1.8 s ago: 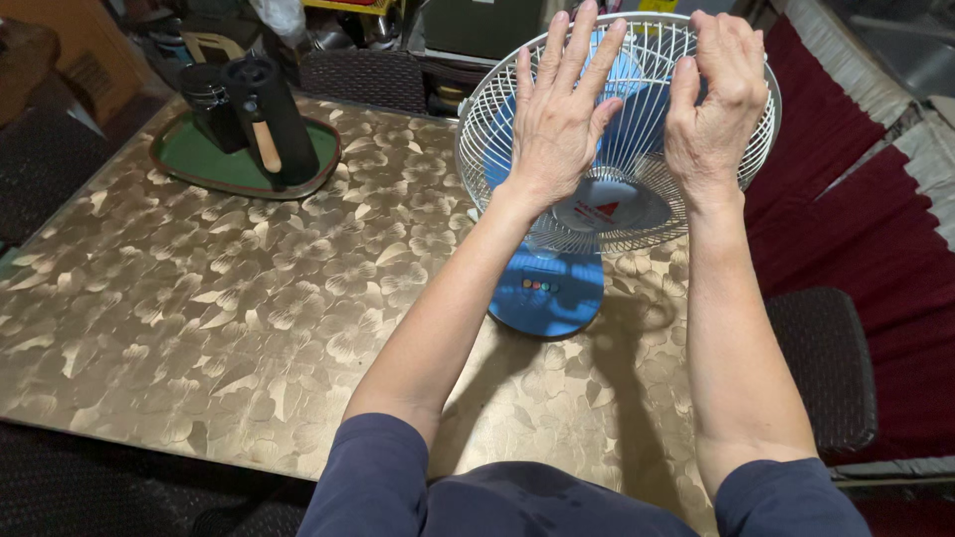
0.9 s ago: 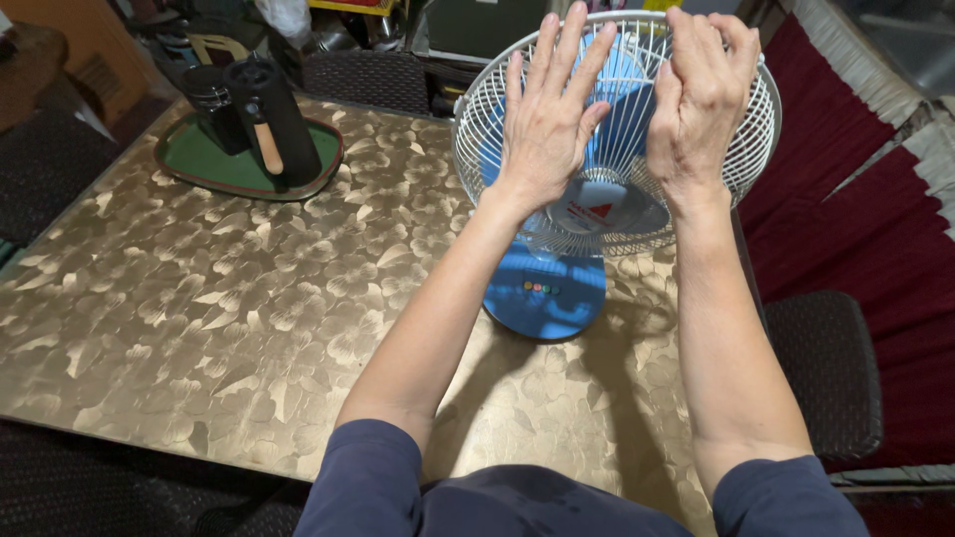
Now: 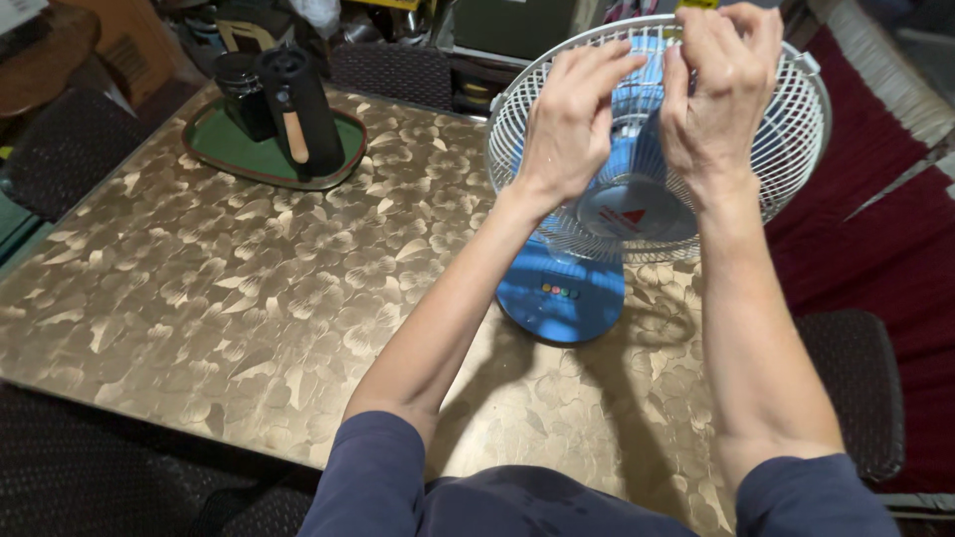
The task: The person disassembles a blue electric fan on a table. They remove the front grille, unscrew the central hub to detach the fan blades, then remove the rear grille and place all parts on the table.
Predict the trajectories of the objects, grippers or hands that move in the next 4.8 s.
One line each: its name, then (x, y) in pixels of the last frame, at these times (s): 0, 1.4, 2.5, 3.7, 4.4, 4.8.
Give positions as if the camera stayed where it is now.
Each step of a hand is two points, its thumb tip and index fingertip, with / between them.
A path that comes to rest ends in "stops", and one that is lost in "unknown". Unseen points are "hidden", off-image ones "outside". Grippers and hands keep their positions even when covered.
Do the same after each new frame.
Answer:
white wire front fan grille: (654, 155) (652, 152) (651, 150) (656, 156) (691, 159) (692, 160)
left hand: (601, 100)/(637, 56) (501, 80)/(501, 119) (560, 125)/(542, 55) (750, 113)/(760, 33) (725, 141)/(751, 79) (710, 136)/(689, 113)
right hand: (682, 59)/(680, 24) (550, 82)/(560, 66) (564, 61)/(564, 50) (821, 60)/(797, 57) (834, 42)/(833, 43) (841, 42)/(837, 51)

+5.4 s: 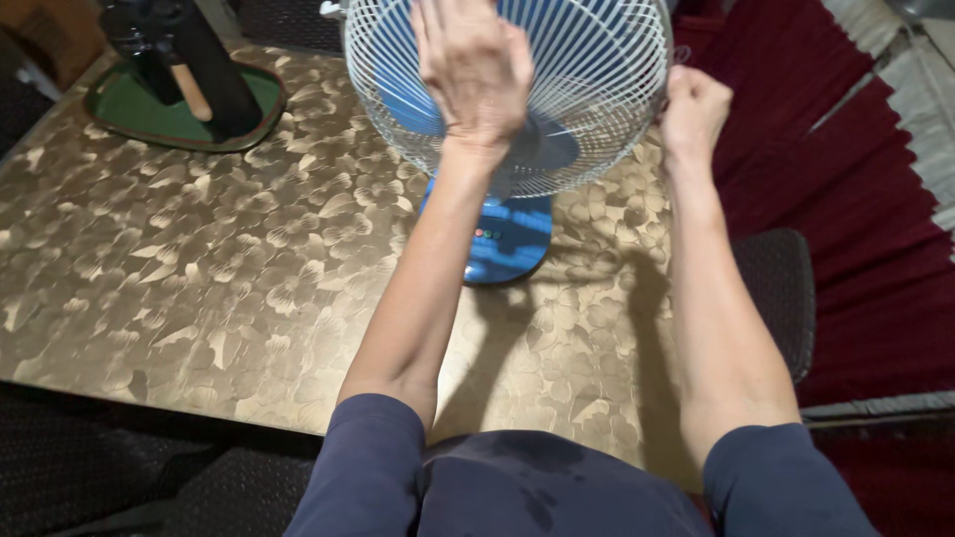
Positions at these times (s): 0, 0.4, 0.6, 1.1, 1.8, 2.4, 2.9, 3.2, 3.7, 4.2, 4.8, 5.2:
white wire front fan grille: (507, 82) (493, 84) (491, 81) (495, 85) (498, 85) (497, 84) (509, 89) (531, 100) (523, 110) (540, 115) (550, 124) (547, 121)
left hand: (507, 30)/(492, 19) (631, 65)/(661, 10) (639, 94)/(660, 10) (641, 68)/(668, 17) (644, 59)/(680, 8) (646, 65)/(676, 28) (637, 87)/(657, 16) (525, 82)/(452, 14) (386, 113)/(349, 94) (428, 183)/(422, 170) (447, 176)/(462, 176) (441, 158)/(455, 168)
right hand: (678, 67)/(658, 83) (657, 114)/(635, 131) (626, 138)/(613, 141) (620, 142)/(606, 147) (629, 151)/(616, 156) (622, 162)/(614, 168) (641, 164)/(624, 166) (645, 163)/(629, 156) (611, 171)/(571, 161) (579, 181)/(535, 162) (589, 190)/(548, 175) (576, 193)/(538, 179)

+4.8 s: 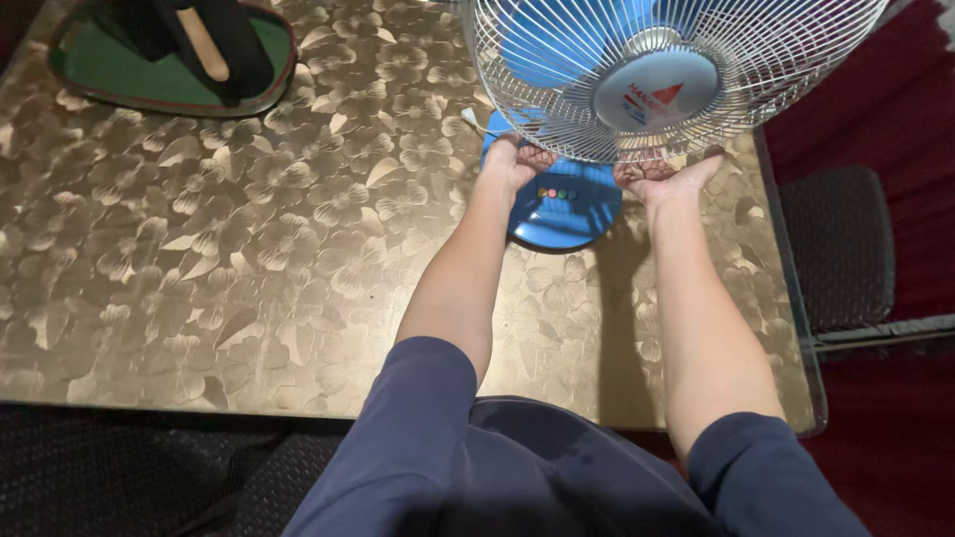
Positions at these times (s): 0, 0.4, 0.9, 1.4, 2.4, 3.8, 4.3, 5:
white wire front fan grille: (664, 63) (663, 61) (664, 36) (672, 33) (664, 191) (692, 250) (678, 258) (686, 263)
left hand: (520, 130)/(538, 129) (514, 110)/(531, 120) (483, 100)/(523, 108) outside (482, 117)/(500, 119) (598, 224)/(603, 215) (609, 235)/(607, 224) (654, 315)/(652, 305)
right hand: (725, 144)/(665, 127) (710, 148)/(656, 132) (713, 146)/(654, 120) (743, 151)/(686, 123) (839, 193)/(778, 170) (747, 302)/(785, 265) (679, 342)/(650, 306) (662, 364)/(663, 332)

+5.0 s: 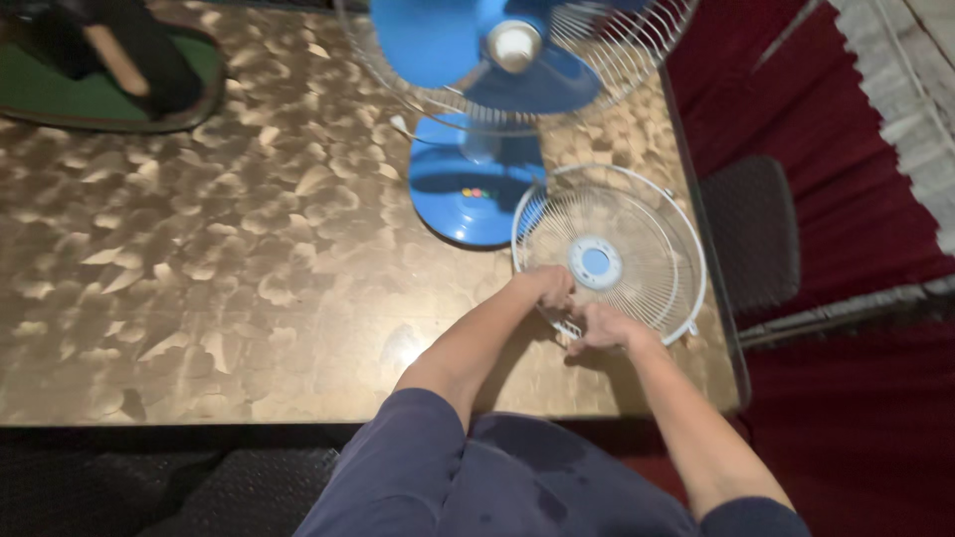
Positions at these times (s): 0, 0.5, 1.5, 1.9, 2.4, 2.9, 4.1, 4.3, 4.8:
white round hub nut: (513, 45) (513, 45) (488, 48) (490, 44) (497, 45) (500, 50) (527, 47) (540, 50) (505, 48)
blue plastic fan blades: (507, 42) (507, 42) (482, 18) (492, 8) (498, 13) (499, 17) (510, 14) (517, 16) (515, 24)
left hand: (569, 306)/(569, 297) (535, 176)/(535, 159) (452, 26)/outside (475, 20)/outside (481, 19)/outside outside (505, 27)/outside (516, 30)/outside (482, 2)/outside
right hand: (575, 352)/(578, 322) (545, 162)/(538, 163) (473, 31)/(475, 76) (465, 44)/(468, 80) (471, 45)/(485, 74) (477, 49)/(500, 70) (513, 31)/(514, 71) (534, 43)/(516, 86) (497, 34)/(519, 33)

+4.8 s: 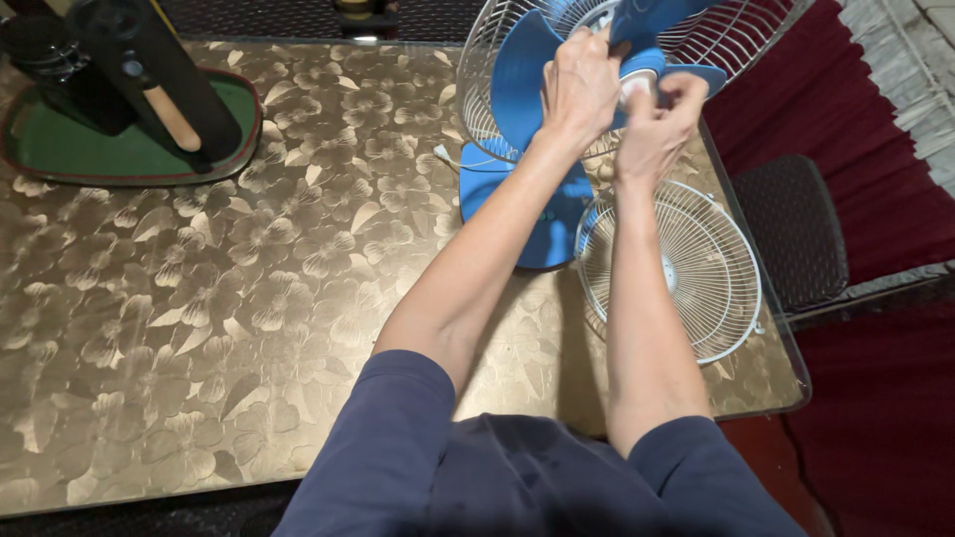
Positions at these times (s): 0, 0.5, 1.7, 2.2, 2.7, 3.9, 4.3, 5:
left hand: (618, 46)/(615, 36) (610, 46)/(604, 43) (601, 43)/(586, 53) (597, 47)/(581, 61) (598, 46)/(583, 63) (600, 47)/(583, 73) (599, 47)/(585, 68) (598, 47)/(588, 62)
right hand: (642, 79)/(665, 76) (653, 78)/(644, 91) (619, 96)/(641, 100) (606, 101)/(637, 86) (608, 98)/(641, 84) (621, 89)/(640, 87) (640, 84)/(627, 95) (650, 96)/(640, 91)

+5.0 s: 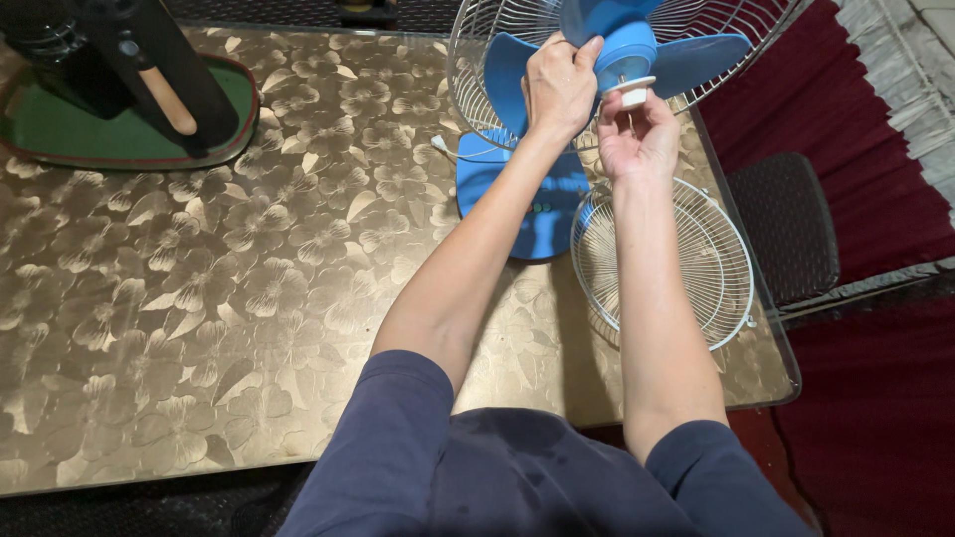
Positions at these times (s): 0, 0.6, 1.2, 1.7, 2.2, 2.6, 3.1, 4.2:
white round hub nut: (633, 91) (562, 149) (427, 299) (413, 303) (413, 307) (412, 311) hidden hidden
blue plastic fan blades: (627, 51) (627, 67) (627, 67) (627, 67) (627, 67) (636, 65) (644, 63) (656, 65)
left hand: (598, 40)/(587, 56) (562, 149)/(555, 131) (413, 278)/(414, 279) (412, 279)/(405, 274) (539, 134)/(552, 123) (577, 89)/(587, 68) (542, 61)/(548, 35) outside
right hand: (648, 91)/(639, 86) (594, 136)/(571, 131) (443, 297)/(435, 294) (432, 290)/(430, 286) (571, 156)/(568, 150) (604, 84)/(695, 66) (617, 69)/(689, 60) (624, 64)/(683, 65)

